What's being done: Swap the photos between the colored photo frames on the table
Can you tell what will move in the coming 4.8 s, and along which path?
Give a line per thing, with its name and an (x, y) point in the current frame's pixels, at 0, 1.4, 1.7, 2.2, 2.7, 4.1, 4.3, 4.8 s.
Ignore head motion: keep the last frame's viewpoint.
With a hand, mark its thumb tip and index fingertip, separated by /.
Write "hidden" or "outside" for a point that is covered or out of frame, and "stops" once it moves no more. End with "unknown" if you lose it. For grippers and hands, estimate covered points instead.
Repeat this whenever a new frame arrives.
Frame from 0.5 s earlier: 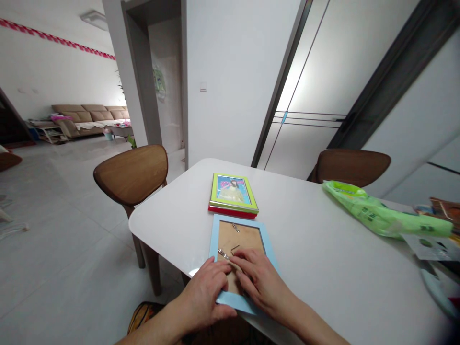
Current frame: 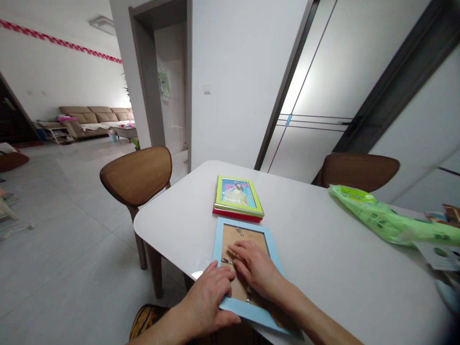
light blue photo frame: (249, 268) (250, 274) (257, 274) (323, 250) (346, 263) (343, 267) stops
lime green photo frame: (238, 195) (238, 195) (238, 195) (238, 195) (238, 195) (246, 275) (242, 273) (240, 273)
left hand: (239, 330)/(235, 302) outside/(250, 304) (267, 337)/(270, 306) (300, 270)/(274, 228) (315, 291)/(313, 260) (279, 340)/(281, 313) (274, 331)/(277, 312) (272, 332)/(276, 315)
right hand: (237, 256)/(228, 250) (245, 225)/(247, 233) (293, 241)/(287, 240) (339, 256)/(342, 247) (370, 262)/(371, 255) (275, 267)/(267, 244) (269, 269)/(265, 250) (266, 264)/(257, 256)

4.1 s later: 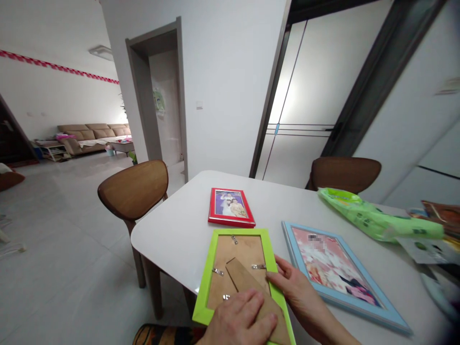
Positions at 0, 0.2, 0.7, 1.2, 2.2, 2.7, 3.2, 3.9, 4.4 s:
brown backing board with stand: (240, 276) (236, 277) (235, 277) (231, 273) (234, 276) (237, 276) (235, 276) (223, 263) (171, 248)
left hand: (271, 341)/(272, 315) (268, 334)/(270, 315) (268, 337)/(271, 319) (221, 335)/(212, 273) (228, 339)/(214, 276) (227, 337)/(215, 275) (224, 337)/(212, 273) (208, 261)/(208, 259) (165, 247)/(165, 248)
right hand: (265, 270)/(258, 249) (262, 274)/(259, 256) (260, 270)/(252, 263) (233, 296)/(227, 292) (229, 242)/(229, 246) (229, 242)/(224, 240) (240, 282)/(235, 265) (247, 255)/(241, 252) (249, 279)/(244, 283)

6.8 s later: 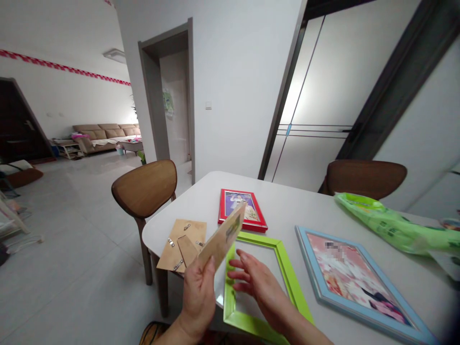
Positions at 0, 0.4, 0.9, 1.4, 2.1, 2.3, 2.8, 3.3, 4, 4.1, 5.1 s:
lime green photo frame: (260, 284) (260, 284) (264, 279) (261, 277) (260, 278) (260, 278) (260, 278) (260, 278) (259, 275) (258, 273) (253, 271)
brown backing board with stand: (183, 245) (183, 245) (183, 245) (183, 245) (183, 245) (185, 247) (201, 243) (259, 272) (259, 272) (258, 270) (252, 268)
photo of woman in yellow dress with cream paper insert: (221, 241) (270, 283) (270, 280) (265, 275) (258, 277) (261, 277) (261, 277) hidden hidden hidden hidden
left hand: (214, 258)/(218, 243) (237, 290)/(230, 263) (247, 324)/(242, 285) (248, 329)/(250, 291) (223, 315)/(225, 274) (170, 274)/(179, 250) (191, 266)/(198, 255) (259, 313)/(262, 300) (254, 341)/(249, 311) (252, 334)/(248, 309) (244, 330)/(242, 306)
right hand: (242, 250)/(234, 249) (281, 266)/(272, 249) (285, 264)/(273, 252) (278, 255)/(274, 247) (265, 258)/(265, 247) (211, 268)/(211, 257) (217, 269)/(215, 246) (286, 307)/(279, 288) (279, 264)/(273, 264) (277, 265)/(272, 267) (257, 298)/(245, 287)

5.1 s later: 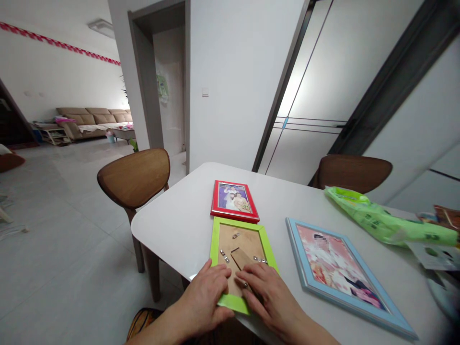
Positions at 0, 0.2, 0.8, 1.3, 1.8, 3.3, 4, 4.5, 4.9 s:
lime green photo frame: (243, 263) (242, 264) (241, 267) (240, 270) (241, 274) (249, 280) (274, 250) (333, 243) (347, 258)
brown backing board with stand: (242, 261) (242, 262) (239, 266) (240, 268) (242, 272) (247, 279) (272, 246) hidden hidden
photo of woman in yellow dress with cream paper insert: hidden hidden hidden hidden hidden hidden hidden (330, 240) (344, 256)
left hand: (231, 319)/(230, 296) (232, 319)/(230, 298) (229, 322)/(228, 299) (223, 318)/(225, 298) (245, 340)/(250, 302) (255, 318)/(262, 315) (282, 305)/(277, 289) (324, 261)/(289, 222) (325, 284)/(325, 262)
right hand: (245, 288)/(234, 278) (228, 257)/(223, 256) (233, 235)/(232, 238) (233, 226)/(238, 227) (252, 230)/(249, 236) (246, 235)/(247, 241) (296, 248)/(291, 243) (357, 248)/(356, 237) (373, 258)/(365, 245)

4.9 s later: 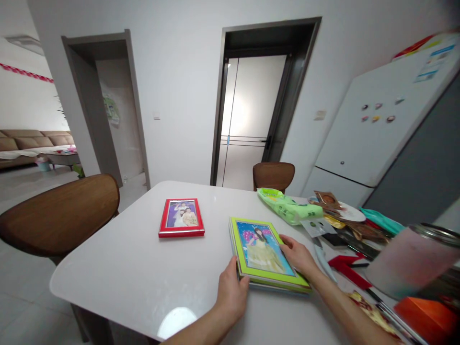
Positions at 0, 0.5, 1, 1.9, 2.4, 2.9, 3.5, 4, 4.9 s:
red photo frame: (182, 216) (182, 216) (183, 221) (176, 292) (180, 293) (182, 290) (184, 292) stops
brown backing board with stand: hidden hidden hidden (158, 295) (162, 294) (165, 291) (165, 291) (162, 292) (158, 285)
left hand: (247, 278)/(246, 258) (185, 254)/(183, 235) (174, 255)/(174, 237) (143, 297)/(148, 268) (144, 300)/(147, 270) (146, 300)/(147, 269) (145, 299)/(147, 269) (146, 299)/(148, 269) (152, 287)/(154, 275)
right hand: (281, 244)/(277, 234) (207, 231)/(209, 223) (197, 224)/(196, 225) outside/(130, 324) (191, 284)/(187, 273) (188, 272)/(185, 269) (169, 258)/(170, 258) (174, 288)/(166, 280) (176, 287)/(173, 274)

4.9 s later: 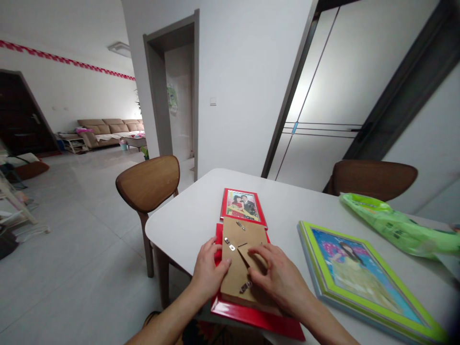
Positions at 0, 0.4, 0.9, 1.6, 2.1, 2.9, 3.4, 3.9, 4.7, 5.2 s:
brown backing board with stand: (248, 261) (196, 247) (190, 251) (183, 246) (183, 246) (183, 246) (183, 246) (183, 246) (193, 240) (249, 266)
purple wedding photo with cream paper insert: hidden (248, 270) (253, 270) (210, 250) (212, 261) (215, 244) (257, 264) (252, 266) stops
left hand: (229, 259)/(227, 249) (184, 240)/(184, 243) (183, 244)/(183, 232) (195, 262)/(194, 239) (186, 271)/(187, 253) (212, 278)/(225, 249) (228, 264)/(219, 240) (232, 304)/(232, 270) (174, 257)/(185, 246) (240, 297)/(247, 282)
right hand: (252, 268)/(246, 255) (269, 258)/(270, 246) (277, 258)/(279, 243) (277, 256)/(277, 243) (276, 259)/(276, 249) (228, 237)/(223, 231) (274, 249)/(266, 239) (266, 251)/(254, 242) (218, 253)/(215, 238) (279, 327)/(269, 277)

